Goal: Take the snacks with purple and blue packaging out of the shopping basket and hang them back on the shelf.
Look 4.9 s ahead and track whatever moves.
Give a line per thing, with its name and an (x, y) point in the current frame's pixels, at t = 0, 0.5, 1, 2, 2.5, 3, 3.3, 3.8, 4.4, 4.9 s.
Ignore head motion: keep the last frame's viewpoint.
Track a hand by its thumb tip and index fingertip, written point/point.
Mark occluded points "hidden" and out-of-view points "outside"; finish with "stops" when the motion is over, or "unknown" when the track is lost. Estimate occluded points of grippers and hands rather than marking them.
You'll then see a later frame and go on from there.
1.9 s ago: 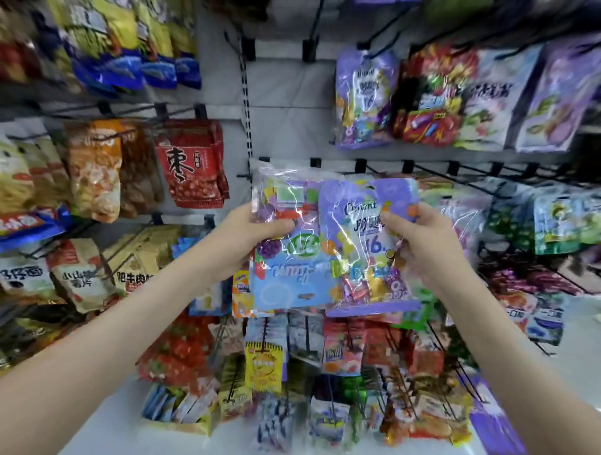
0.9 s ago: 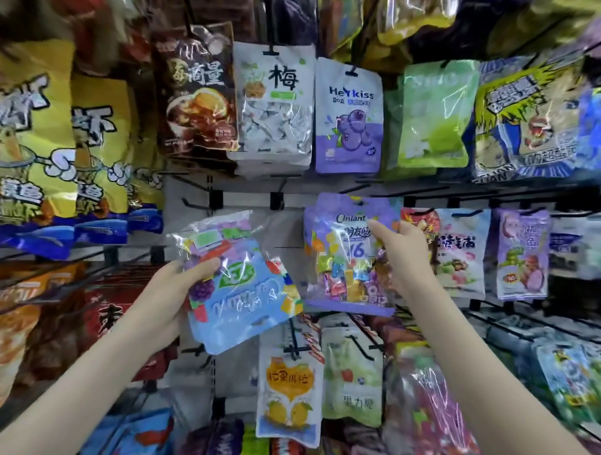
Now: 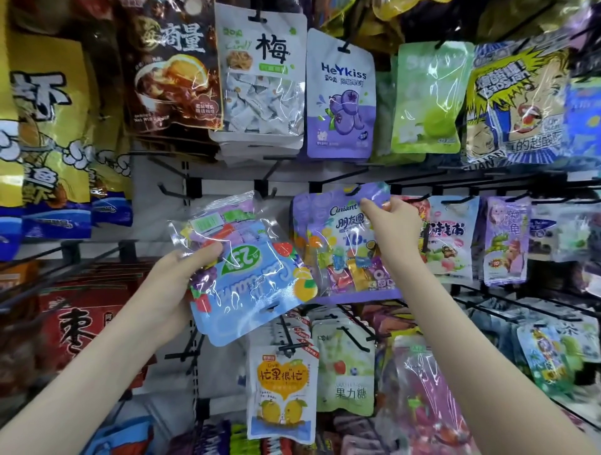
purple Cinlant candy bag: (353, 244) (323, 241) (339, 217) stops
blue Cerliam candy bag: hidden hidden hidden (330, 202) (266, 234) (282, 253) (289, 235) (301, 207) (364, 251) (359, 241)
blue Cerliam candy bag: (242, 270) (226, 280) (270, 296) (324, 279) (326, 287) (339, 285) (310, 280) (308, 281) (272, 262) (257, 263)
left hand: (224, 250)/(235, 249) (208, 262)/(217, 257) (248, 281)/(259, 287) (301, 297)/(305, 283) (297, 297)/(299, 288) (280, 268)/(301, 295) (302, 299)/(294, 278) (298, 279)/(293, 286) (270, 259)/(265, 263) (255, 262)/(250, 261)
right hand: (362, 197)/(373, 219) (336, 202)/(346, 218) (318, 275)/(333, 216) (344, 254)/(351, 270) (325, 280)/(336, 289) (351, 267)/(349, 264) (331, 270)/(327, 261) (333, 255)/(330, 257) (383, 232)/(384, 195) (381, 223)/(376, 187)

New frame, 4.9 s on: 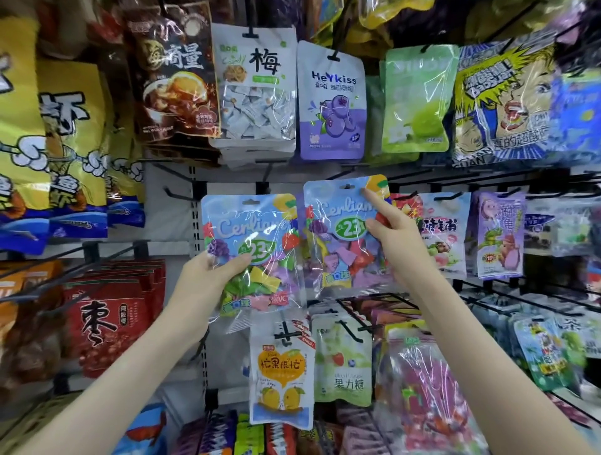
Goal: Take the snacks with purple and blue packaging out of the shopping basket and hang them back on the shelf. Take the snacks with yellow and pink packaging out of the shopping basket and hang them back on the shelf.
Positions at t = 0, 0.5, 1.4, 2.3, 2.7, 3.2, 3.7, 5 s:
blue Cerliam candy bag: (349, 236) (344, 241) (281, 248) (260, 233) hidden hidden hidden hidden
blue Cerliam candy bag: (254, 258) (223, 260) (162, 279) (50, 274) (160, 264) (235, 242) (240, 233) hidden
left hand: (251, 256)/(248, 257) (229, 259)/(225, 256) (187, 276)/(182, 271) (115, 286)/(119, 266) (208, 269)/(205, 258) (262, 246)/(259, 240) (258, 249)/(246, 197) outside
right hand: (369, 219)/(364, 186) (365, 223)/(355, 190) (305, 226)/(290, 198) (252, 240)/(267, 205) (261, 216)/(267, 196) (276, 226)/(279, 185) (272, 222)/(272, 193) outside

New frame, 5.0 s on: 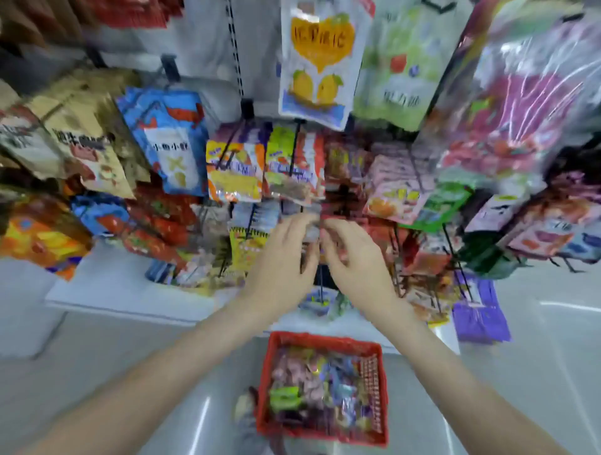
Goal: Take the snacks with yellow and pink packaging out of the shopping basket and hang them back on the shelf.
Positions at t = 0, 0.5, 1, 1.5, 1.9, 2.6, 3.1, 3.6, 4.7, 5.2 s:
blue Cerliam candy bag: hidden (339, 382) (339, 382) (339, 382) (339, 382) (325, 366) (309, 303) (319, 90) outside outside
blue Cerliam candy bag: hidden hidden hidden hidden hidden hidden (257, 348) (199, 103) outside outside
dark purple snack packet: hidden (309, 414) (309, 414) (323, 403) (303, 388) (306, 393) (309, 398) stops
left hand: (315, 244)/(319, 216) (286, 390)/(289, 370) (291, 411)/(296, 387) (320, 404)/(318, 395) (301, 381)/(316, 370) (330, 376)/(330, 381) (290, 337)/(287, 321) (246, 116)/(243, 115) outside outside
right hand: (323, 238)/(318, 223) (322, 408)/(333, 384) (333, 413)/(328, 383) (331, 397)/(329, 396) (335, 410)/(338, 381) (328, 404)/(326, 385) (324, 269)/(331, 234) outside unknown

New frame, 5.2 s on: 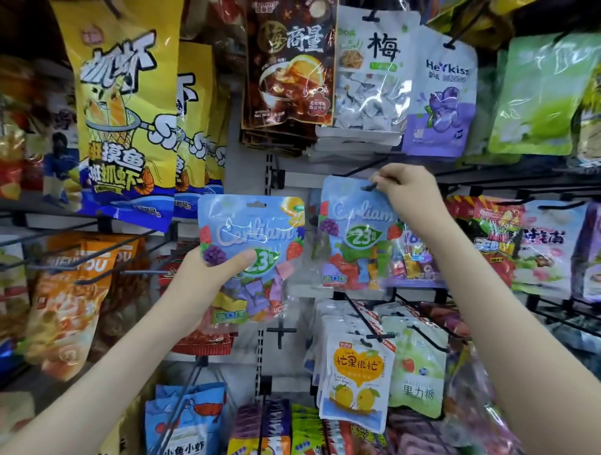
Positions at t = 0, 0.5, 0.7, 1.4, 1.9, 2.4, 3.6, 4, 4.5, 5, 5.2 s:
blue Cerliam candy bag: (359, 236) (342, 231) (351, 230) hidden hidden hidden hidden hidden hidden hidden hidden
blue Cerliam candy bag: (251, 263) (266, 262) (285, 257) (368, 225) (371, 235) (346, 229) hidden hidden hidden hidden hidden
left hand: (253, 255)/(256, 231) (277, 255)/(272, 237) (289, 252)/(293, 240) (358, 215)/(344, 165) (359, 219)/(351, 178) (354, 244)/(346, 198) outside outside outside outside outside
right hand: (377, 178)/(369, 183) (358, 197)/(350, 189) (372, 194)/(367, 186) (370, 182)/(370, 183) (371, 186)/(365, 188) (357, 213)/(371, 192) outside outside outside outside outside

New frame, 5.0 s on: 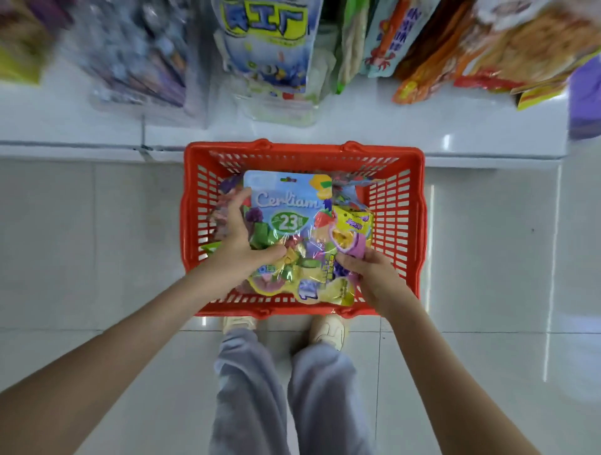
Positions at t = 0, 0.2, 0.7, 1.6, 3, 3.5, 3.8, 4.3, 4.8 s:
blue Cerliam candy bag: (286, 230) (220, 213) hidden hidden hidden hidden hidden hidden hidden
left hand: (284, 249)/(255, 188) (227, 263)/(175, 143) unknown
right hand: (332, 262)/(332, 256) (350, 256)/(337, 235) unknown

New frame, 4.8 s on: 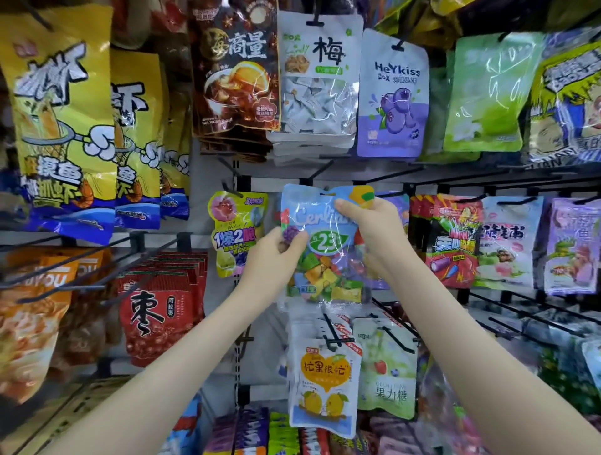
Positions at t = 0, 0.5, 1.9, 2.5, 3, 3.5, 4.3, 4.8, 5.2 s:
blue Cerliam candy bag: (327, 246) (324, 241) (307, 230) (307, 230) (307, 230) (307, 230) (307, 230) (307, 230) hidden
yellow and pink candy bag: hidden hidden hidden outside outside outside outside (309, 324) (249, 259)
yellow and pink candy bag: hidden hidden hidden outside outside outside outside (211, 345) (150, 310)
left hand: (308, 228)/(299, 237) (309, 234)/(296, 179) (314, 330)/(314, 283) unknown
right hand: (332, 201)/(337, 213) (336, 191)/(336, 205) (325, 315)/(319, 291) unknown

